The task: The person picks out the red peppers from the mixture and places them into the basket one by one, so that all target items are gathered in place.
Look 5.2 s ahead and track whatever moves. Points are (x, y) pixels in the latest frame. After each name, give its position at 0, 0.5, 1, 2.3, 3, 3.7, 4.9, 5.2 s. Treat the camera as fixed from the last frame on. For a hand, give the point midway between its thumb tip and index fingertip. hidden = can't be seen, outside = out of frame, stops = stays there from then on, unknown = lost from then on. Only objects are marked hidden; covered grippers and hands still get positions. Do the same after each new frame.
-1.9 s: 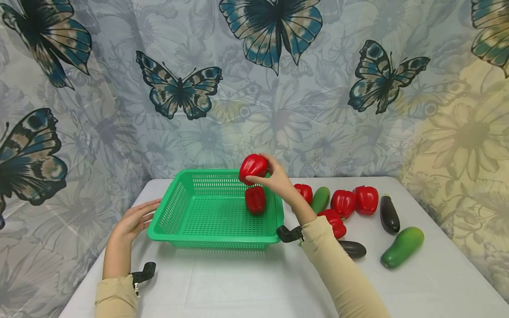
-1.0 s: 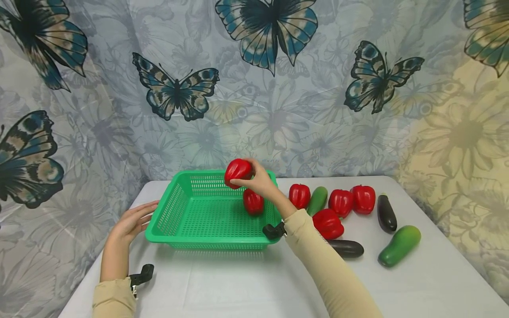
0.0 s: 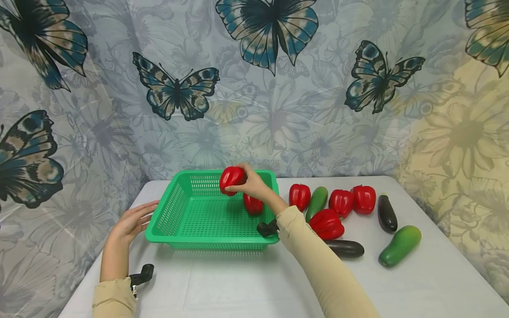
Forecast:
red bell pepper: (232, 180) (231, 185) (232, 188) (231, 192) (231, 194) (232, 196) stops
right hand: (237, 178) (236, 182) (235, 185) (234, 189) (235, 191) (236, 194) stops

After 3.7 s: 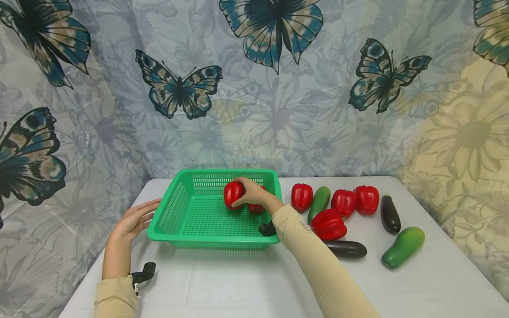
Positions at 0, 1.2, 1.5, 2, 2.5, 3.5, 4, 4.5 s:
right hand: (238, 193) (241, 197) (241, 196) (240, 193) (238, 187) (244, 176) (257, 172) (270, 170)

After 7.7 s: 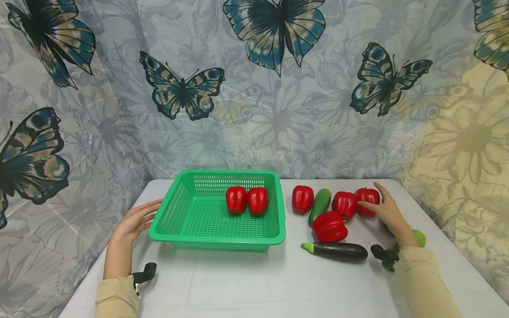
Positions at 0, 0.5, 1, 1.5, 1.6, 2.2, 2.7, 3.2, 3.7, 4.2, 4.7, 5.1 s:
red bell pepper: (367, 201) (367, 201) (367, 201) (368, 201) (369, 200) (375, 193) (371, 188) (363, 180) (350, 176) (334, 174) (320, 173) (309, 173)
right hand: (375, 191) (376, 197) (378, 199) (378, 200) (379, 199) (385, 190) (380, 184) (374, 176) (360, 174) (343, 172) (329, 170) (317, 170)

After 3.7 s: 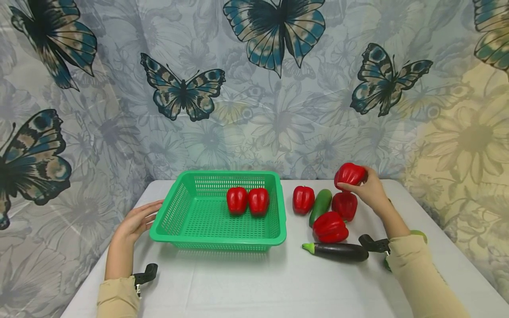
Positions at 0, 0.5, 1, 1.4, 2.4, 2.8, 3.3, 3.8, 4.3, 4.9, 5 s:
red bell pepper: (350, 177) (334, 174) (320, 173) (309, 173) (283, 182) (275, 187) (268, 190) (263, 196) (260, 200) (259, 206) (259, 207)
right hand: (360, 174) (344, 172) (329, 170) (318, 170) (291, 179) (282, 183) (274, 188) (269, 193) (267, 196) (263, 208) (263, 209)

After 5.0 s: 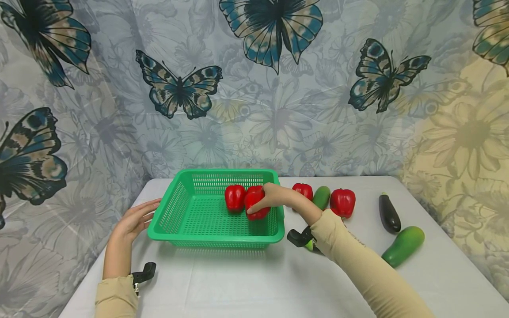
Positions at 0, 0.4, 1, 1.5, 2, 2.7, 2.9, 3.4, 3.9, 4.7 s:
red bell pepper: (257, 205) (256, 209) (256, 214) (256, 217) (254, 220) (256, 223) stops
right hand: (261, 207) (258, 210) (258, 216) (258, 220) (257, 221) (256, 222) (256, 223) (256, 217) (258, 209) (277, 197)

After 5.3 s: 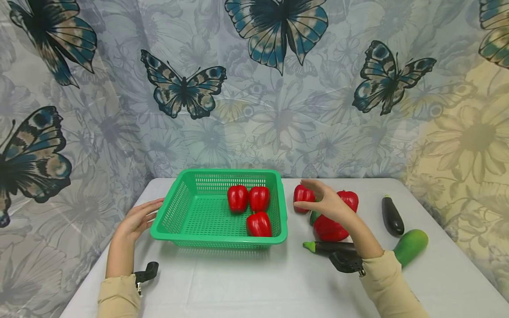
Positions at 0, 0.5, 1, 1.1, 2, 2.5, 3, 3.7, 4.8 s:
red bell pepper: (347, 202) (347, 202) (347, 202) (347, 202) (347, 202) (347, 202) (345, 203) (349, 198) (337, 181)
right hand: (307, 192) (325, 186) (342, 186) (345, 186) (355, 193) (353, 198) (355, 199) (359, 194) (349, 177)

